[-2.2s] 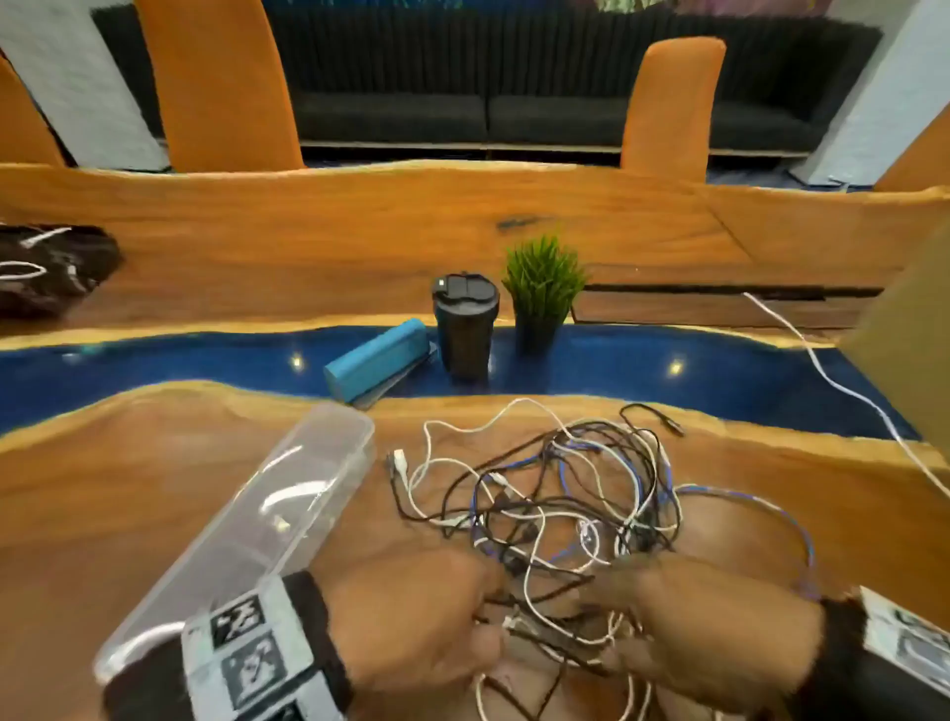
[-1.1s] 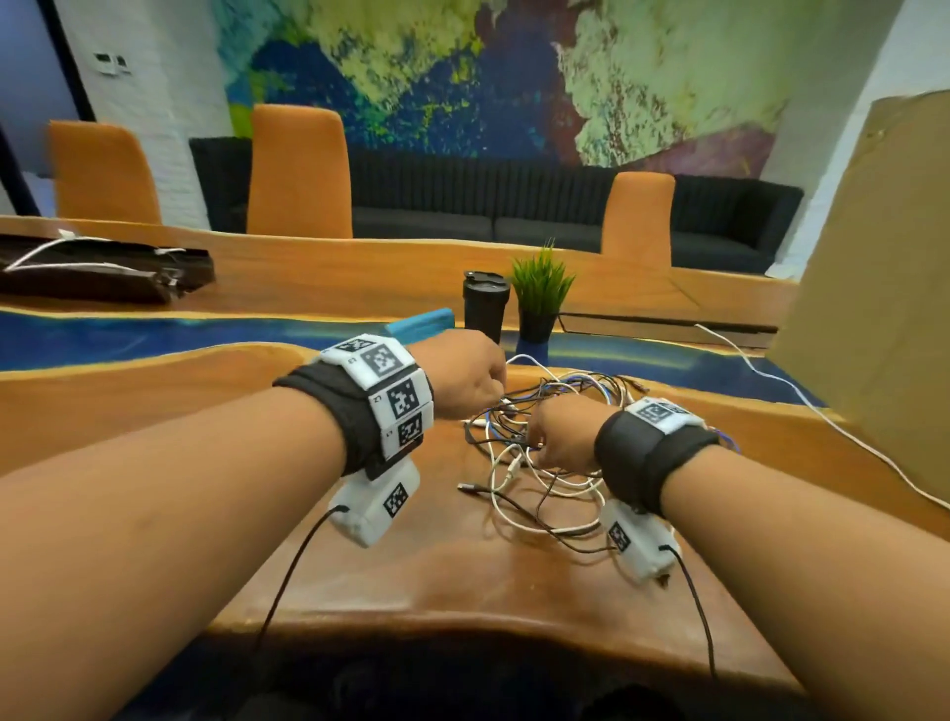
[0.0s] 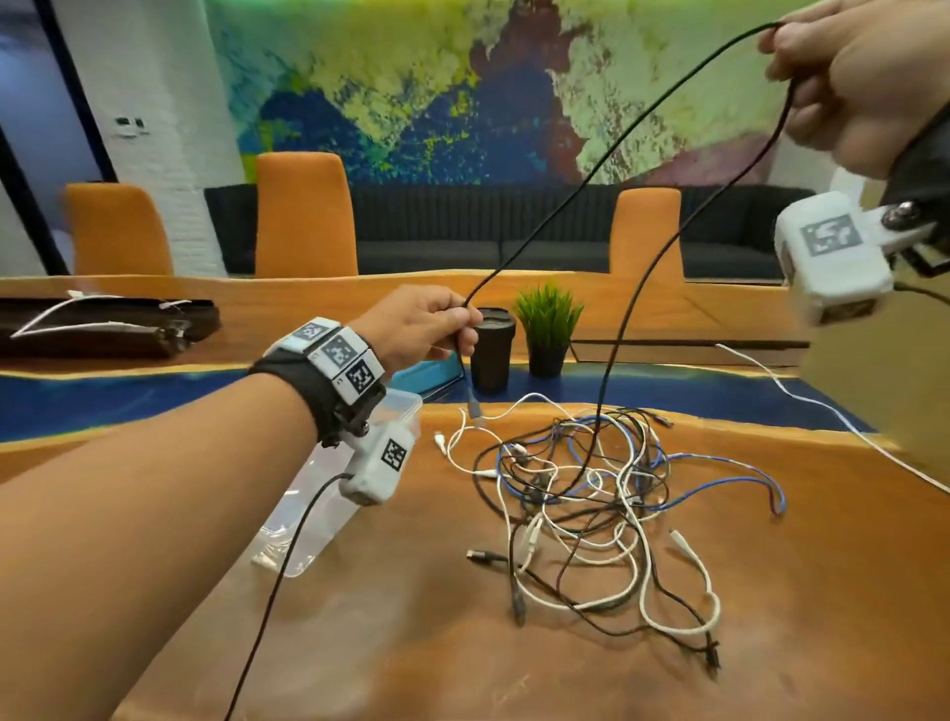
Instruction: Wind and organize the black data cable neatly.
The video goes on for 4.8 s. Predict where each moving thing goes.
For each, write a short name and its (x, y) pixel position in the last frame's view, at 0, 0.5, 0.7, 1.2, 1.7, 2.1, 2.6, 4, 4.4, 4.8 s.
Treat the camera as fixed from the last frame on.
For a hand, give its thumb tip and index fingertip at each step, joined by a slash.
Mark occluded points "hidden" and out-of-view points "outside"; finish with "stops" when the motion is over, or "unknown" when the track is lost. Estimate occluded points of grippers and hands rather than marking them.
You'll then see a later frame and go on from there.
black data cable: (779, 119) (667, 143) (722, 120) (669, 198) (665, 299) (529, 284) (521, 325) (508, 288) (514, 300) (514, 330)
left hand: (463, 317)/(480, 326) (564, 291)/(558, 281) (558, 314)/(519, 287) (510, 309)/(524, 321) (520, 299)/(547, 310) (500, 254)/(519, 256) (518, 311)/(549, 333) (498, 254)/(537, 275) (503, 272)/(527, 295) (511, 307)/(544, 343)
right hand: (782, 39)/(768, 43) (672, 48)/(665, 48) (725, 13)/(708, 14) (775, 157)/(784, 136) (588, 266)/(587, 273) (556, 334)/(546, 343) (546, 284)/(559, 285) (530, 354)/(526, 376) (559, 272)/(549, 298) (536, 275)/(540, 292)

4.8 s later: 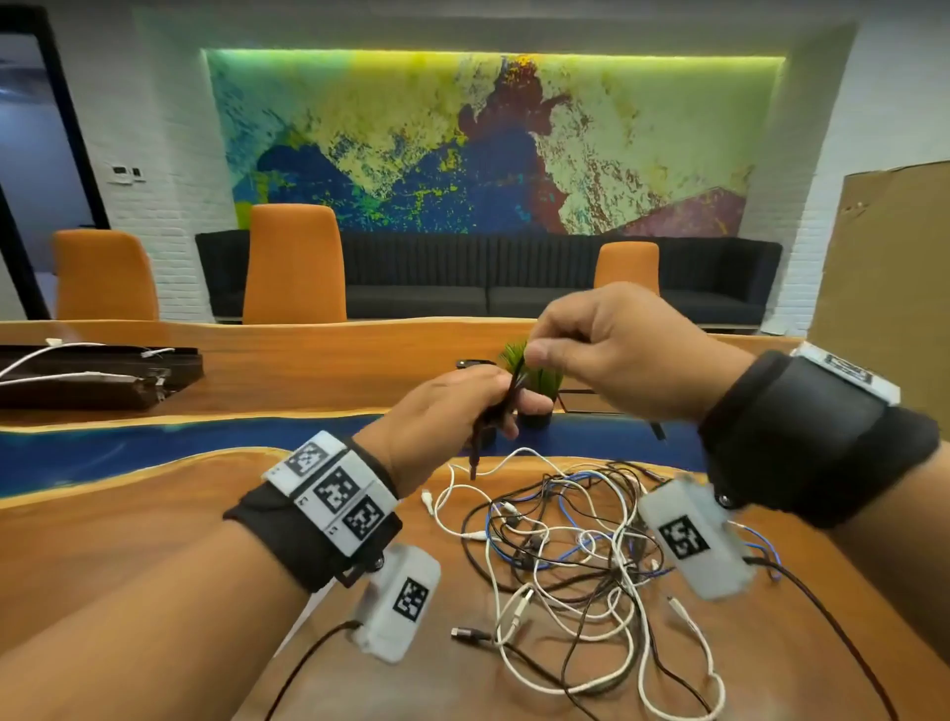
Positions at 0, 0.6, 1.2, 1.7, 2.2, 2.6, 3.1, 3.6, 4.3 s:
black data cable: (505, 398) (526, 400) (526, 388) (516, 396) (525, 405) (530, 386) (484, 384) (494, 414) (534, 399)
left hand: (502, 373)/(535, 409) (518, 339)/(523, 369) (503, 391)/(513, 370) (480, 388)/(499, 377) (494, 396)/(512, 386) (492, 375)/(512, 362) (456, 369)/(471, 362) (470, 401)/(474, 408) (506, 395)/(527, 398)
right hand: (526, 346)/(530, 362) (529, 359)/(517, 372) (543, 356)/(521, 377) (572, 397)/(567, 404) (570, 381)/(556, 387) (555, 364)/(526, 400) (611, 397)/(601, 408) (614, 398)/(606, 405) (548, 401)/(531, 394)

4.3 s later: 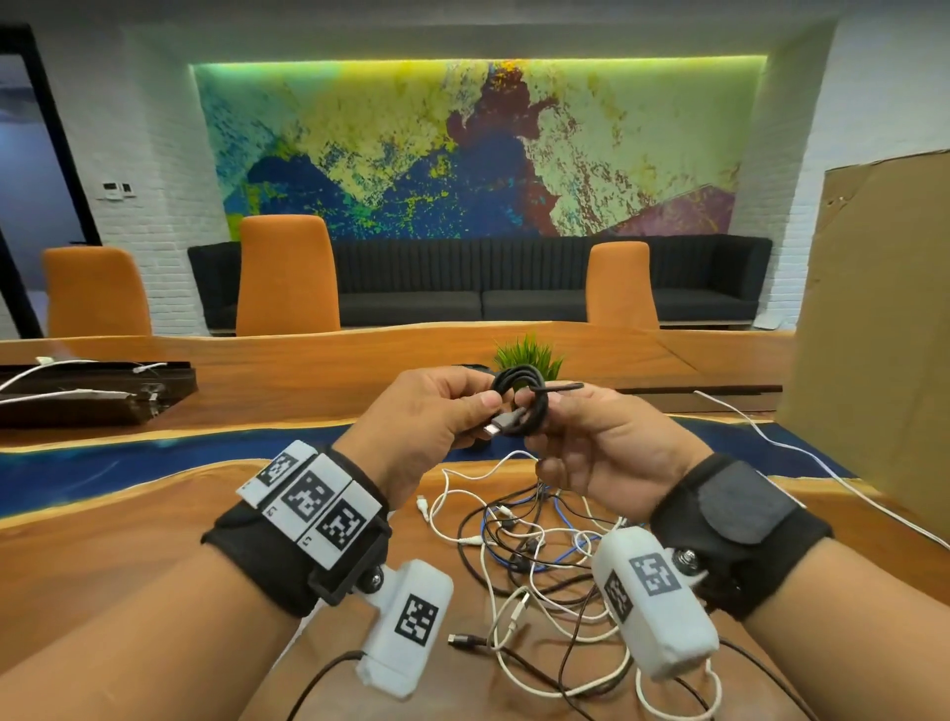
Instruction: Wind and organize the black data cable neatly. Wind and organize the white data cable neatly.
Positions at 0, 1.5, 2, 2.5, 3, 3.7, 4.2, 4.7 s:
black data cable: (520, 401) (531, 420) (526, 429) (530, 436) (569, 436) (745, 485) (728, 543) (727, 551)
left hand: (492, 399)/(513, 401) (514, 406)/(522, 400) (506, 417)/(522, 428) (529, 401)/(539, 414) (532, 414)/(555, 413) (582, 493)/(583, 498) (540, 528)/(539, 531) (539, 603)/(498, 601)
right hand: (533, 403)/(517, 397) (529, 402)/(524, 405) (529, 404)/(520, 412) (536, 411)/(525, 419) (578, 423)/(562, 425) (753, 479)/(752, 482) (744, 542)/(747, 551) (640, 462)/(641, 468)

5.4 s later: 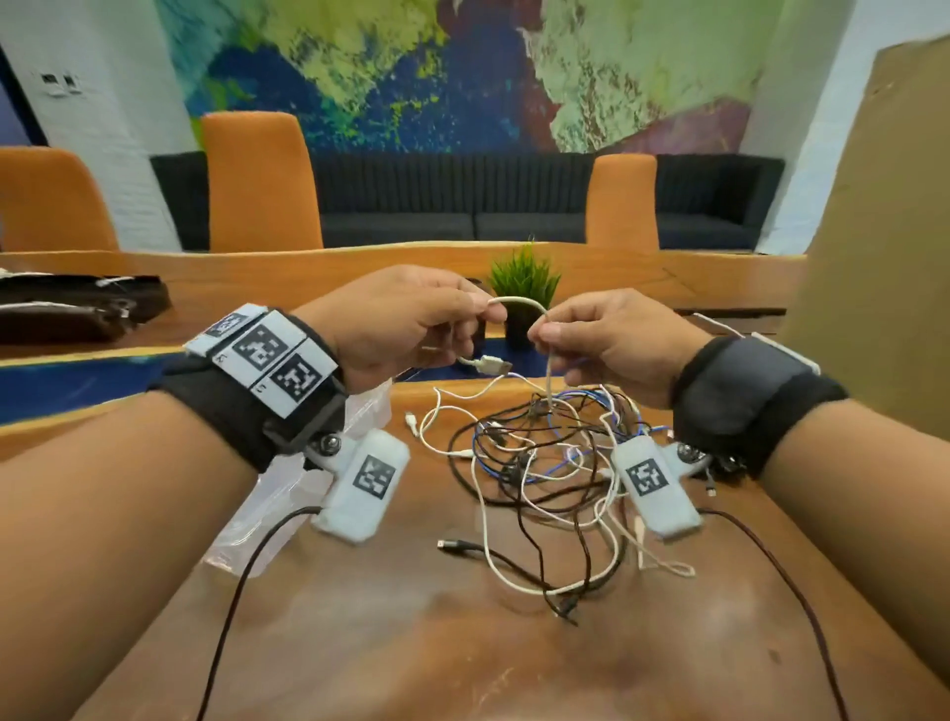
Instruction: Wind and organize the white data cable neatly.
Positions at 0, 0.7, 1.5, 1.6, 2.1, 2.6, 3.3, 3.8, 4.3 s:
white data cable: (546, 364) (548, 308) (514, 247) (514, 244) (481, 249) (478, 221) (486, 251) (486, 243) (469, 228)
left hand: (485, 301)/(503, 321) (503, 212)/(535, 229) (509, 243)/(513, 273) (496, 239)/(511, 270) (485, 171)/(507, 192) (480, 175)/(521, 214) (484, 225)/(503, 267) (498, 243)/(496, 260) (465, 171)/(493, 189)
right hand: (539, 334)/(533, 340) (536, 285)/(513, 291) (516, 259)/(526, 266) (528, 225)/(542, 227) (488, 292)/(493, 315) (546, 182)/(533, 192) (537, 195)/(533, 201) (493, 291)/(504, 311) (513, 252)/(495, 260)

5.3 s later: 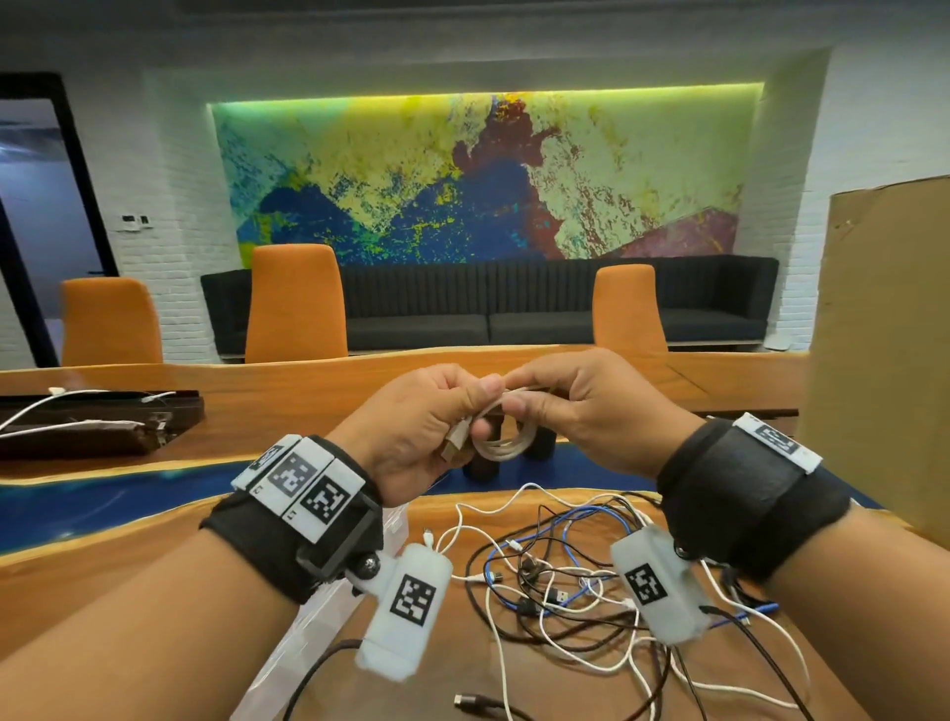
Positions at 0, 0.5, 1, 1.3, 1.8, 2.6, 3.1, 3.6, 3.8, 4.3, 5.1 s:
white data cable: (502, 427) (519, 425) (491, 430) (514, 445) (521, 442) (493, 403) (452, 415) (469, 455) (493, 437) (477, 409) (519, 430)
left hand: (502, 378)/(498, 403) (505, 427)/(496, 421) (467, 415)/(469, 420) (490, 430)/(493, 432) (492, 427)/(497, 424) (473, 386)/(470, 392) (434, 392)/(437, 397) (441, 430)/(455, 444) (464, 429)/(483, 440) (447, 405)/(464, 406) (489, 415)/(507, 417)
right hand: (507, 398)/(489, 392) (522, 382)/(505, 399) (540, 403)/(516, 406) (540, 406)/(545, 437) (532, 406)/(509, 427) (500, 406)/(500, 461) (487, 466)/(500, 492) (572, 479)/(587, 491) (543, 453)/(546, 474) (544, 424)/(528, 438) (534, 420)/(509, 425)

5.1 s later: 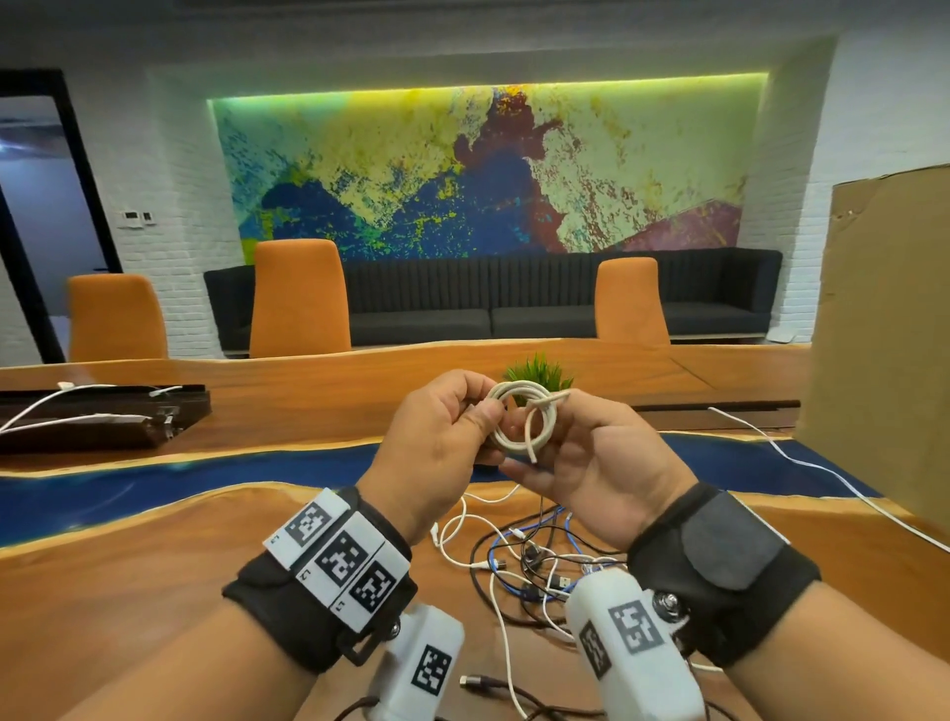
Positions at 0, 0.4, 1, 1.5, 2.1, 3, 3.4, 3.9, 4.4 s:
white data cable: (522, 416) (522, 409) (493, 419) (503, 415) (504, 448) (509, 430) (505, 436) (508, 439) (512, 427)
left hand: (494, 402)/(511, 404) (492, 392)/(504, 394) (473, 393)/(492, 399) (488, 389)/(509, 402) (519, 459)/(516, 445) (486, 404)/(494, 409) (515, 417)/(509, 396) (504, 431)/(499, 450) (486, 432)/(485, 408)
right hand: (538, 407)/(513, 411) (508, 436)/(510, 434) (496, 488)/(502, 496) (483, 457)/(491, 456) (507, 458)/(531, 464) (523, 420)/(504, 428) (519, 418)/(504, 425) (522, 417)/(511, 419) (530, 415)/(513, 421)

